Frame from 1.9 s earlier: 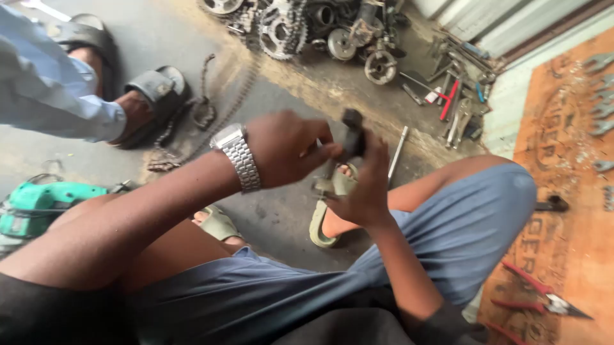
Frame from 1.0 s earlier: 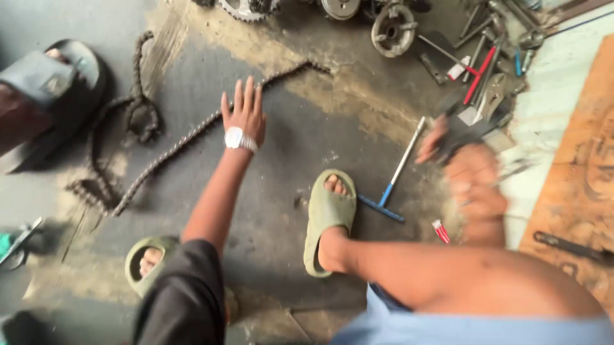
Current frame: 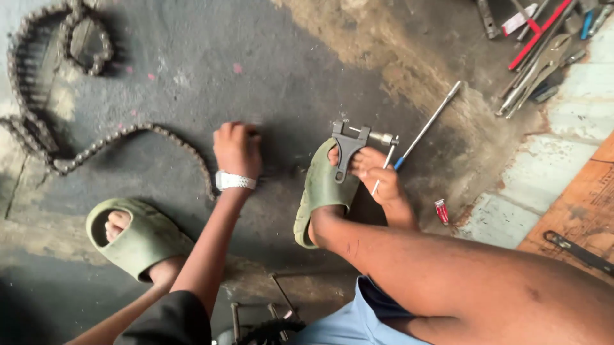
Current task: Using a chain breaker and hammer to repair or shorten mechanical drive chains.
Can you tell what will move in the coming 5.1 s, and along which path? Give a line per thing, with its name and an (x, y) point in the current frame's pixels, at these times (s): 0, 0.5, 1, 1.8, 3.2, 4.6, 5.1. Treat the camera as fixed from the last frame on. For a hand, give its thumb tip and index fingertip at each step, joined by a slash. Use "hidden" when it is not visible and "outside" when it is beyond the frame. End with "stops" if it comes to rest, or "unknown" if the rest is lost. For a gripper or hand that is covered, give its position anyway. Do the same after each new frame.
metal chain breaker tool: (355, 144) (336, 156) (331, 158) (333, 147) (325, 156) (336, 159) (336, 162)
long metal drive chain: (101, 146) (110, 140) (107, 137) (109, 137) (172, 132) (175, 131) (165, 130)
left hand: (249, 138)/(247, 130) (299, 154)/(292, 141) (306, 158)/(308, 146) (307, 156)/(303, 153) (327, 169)/(310, 159) (311, 157)/(319, 149) (325, 165)/(319, 153)
right hand: (369, 173)/(354, 147) (352, 190)/(328, 165) (344, 191)/(322, 170) (342, 165)/(337, 158) (350, 123)/(339, 121) (341, 166)/(345, 153) (348, 169)/(336, 165)

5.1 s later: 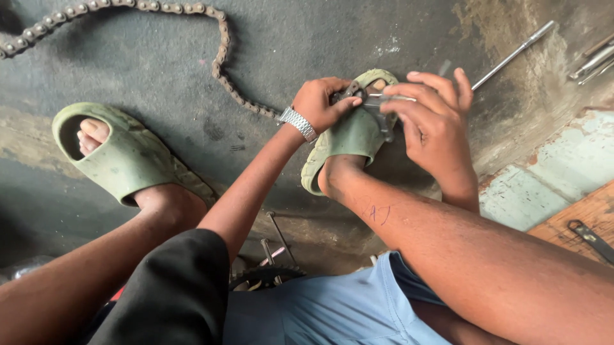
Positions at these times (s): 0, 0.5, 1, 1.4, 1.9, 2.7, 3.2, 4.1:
metal chain breaker tool: (379, 103) (380, 61) (383, 57) (382, 56) (361, 76) (362, 82) (364, 81) (390, 78)
long metal drive chain: (153, 7) (158, 10) (164, 11) (165, 10) (158, 6) (153, 8) (155, 6) (167, 6)
left hand: (360, 104)/(353, 86) (368, 78)/(347, 68) (365, 60)/(346, 61) (363, 50)/(358, 41) (342, 61)/(344, 60) (346, 66)/(346, 62) (341, 73)/(335, 38) (346, 69)/(334, 65)
right hand: (398, 118)/(388, 111) (419, 50)/(416, 52) (419, 36)/(421, 38) (445, 60)/(442, 37) (411, 79)/(411, 61) (494, 66)/(421, 87) (373, 73)/(364, 65) (382, 84)/(387, 65)

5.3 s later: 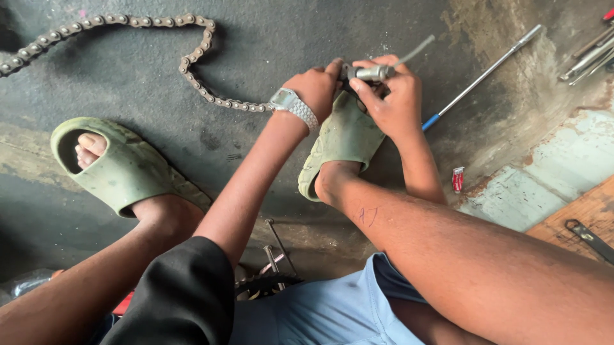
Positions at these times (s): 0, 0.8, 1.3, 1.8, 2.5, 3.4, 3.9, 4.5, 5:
metal chain breaker tool: (363, 74) (339, 66) (335, 53) (337, 56) (346, 40) (351, 27) (338, 41) (346, 34) (342, 33)
long metal drive chain: (163, 22) (169, 24) (175, 23) (181, 21) (184, 22) (192, 59) (182, 65) (191, 83) (207, 86)
left hand: (335, 86)/(338, 61) (314, 71)/(321, 63) (316, 75)/(311, 71) (315, 68)/(315, 57) (317, 49)/(313, 36) (319, 46)/(318, 31) (319, 37)/(314, 29) stops
right hand: (353, 82)/(356, 67) (331, 74)/(337, 63) (326, 63)/(336, 59) (327, 68)/(336, 50) (335, 48)/(345, 32) (338, 46)/(346, 37) (332, 54)/(337, 41) (334, 50)/(343, 41) (330, 47)/(339, 39)

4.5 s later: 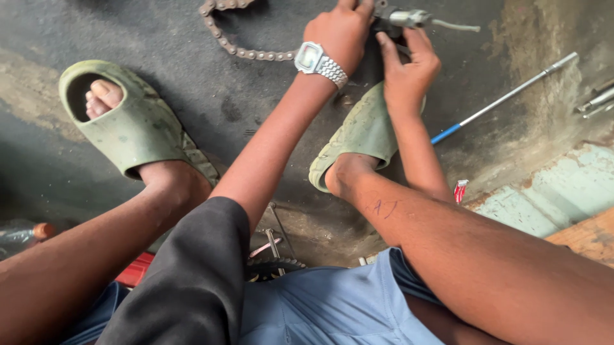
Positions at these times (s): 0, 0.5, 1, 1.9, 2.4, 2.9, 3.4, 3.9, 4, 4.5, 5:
metal chain breaker tool: (398, 20) (395, 17) (394, 21) (391, 23) (385, 27) (387, 29) (386, 31) (394, 29) (396, 25) (414, 1) (401, 14)
long metal drive chain: (219, 38) (234, 45) (231, 44) (231, 45) (234, 45) (236, 46) (244, 44) (240, 45) (242, 43) (250, 39) (257, 40)
left hand: (366, 21)/(365, 10) (365, 23)/(362, 7) (363, 21)/(364, 1) (364, 16)/(361, 12) (366, 15)/(363, 12) (365, 18)/(362, 12) (366, 20)/(361, 14) (364, 23)/(362, 17) (363, 23)/(363, 19) (374, 28)/(370, 12) (366, 28)/outside
right hand: (381, 34)/(393, 26) (379, 30)/(389, 23) (451, 25)/(431, 7) (406, 83)/(393, 83) (423, 48)/(388, 18) (390, 60)/(394, 19) (391, 58)/(391, 36) (386, 59)/(404, 11) (395, 45)/(402, 16) (402, 19)/(417, 23) (392, 32)/(402, 13)

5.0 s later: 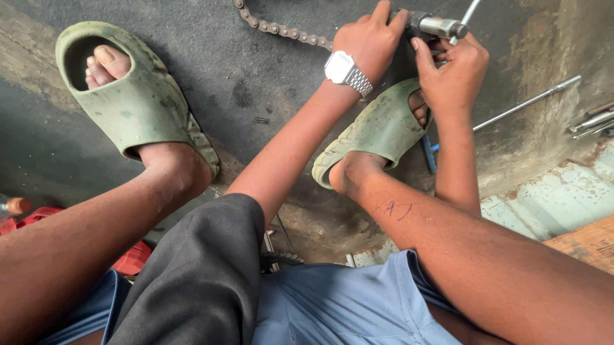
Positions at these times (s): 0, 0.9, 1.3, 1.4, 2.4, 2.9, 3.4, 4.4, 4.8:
long metal drive chain: (278, 30) (313, 30) (306, 30) (308, 28) (319, 31) (317, 33) (315, 31) stops
left hand: (389, 35)/(404, 8) (410, 23)/(406, 14) (407, 26)/(414, 4) (409, 22)/(415, 1) (410, 22)/(409, 6) (408, 24)/outside (406, 19)/(412, 1) (409, 12)/outside (410, 11)/outside
right hand: (418, 42)/(430, 25) (427, 41)/(434, 32) (419, 48)/(428, 37) (419, 45)/(428, 34) (416, 42)/(429, 36) (414, 41)/(427, 33) (427, 35)/(459, 8) (441, 29)/(448, 23) (437, 14)/(457, 16)

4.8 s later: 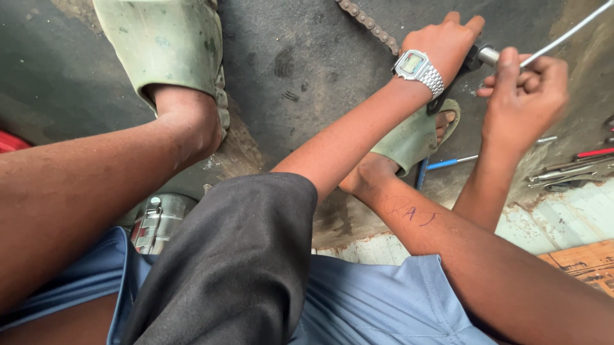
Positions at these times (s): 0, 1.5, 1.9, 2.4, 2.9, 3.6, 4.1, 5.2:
metal chain breaker tool: (482, 57) (480, 66) (486, 64) (493, 60) (493, 57) (487, 60) (480, 70) (482, 64)
long metal drive chain: (368, 23) (361, 26) (372, 25) (374, 18) (381, 9) (380, 15) (387, 6) (375, 13)
left hand: (464, 40)/(471, 26) (462, 46)/(468, 35) (462, 48)/(470, 38) (469, 44)/(475, 32) (478, 42)/(484, 31) (479, 42)/(487, 32) (474, 57)/(470, 44) (469, 44)/(474, 38)
right hand: (511, 50)/(526, 58) (514, 66)/(504, 94) (511, 96)/(547, 63) (462, 128)/(454, 114) (476, 94)/(489, 83) (516, 41)/(513, 52) (483, 80)/(488, 66) (494, 64)/(499, 56)

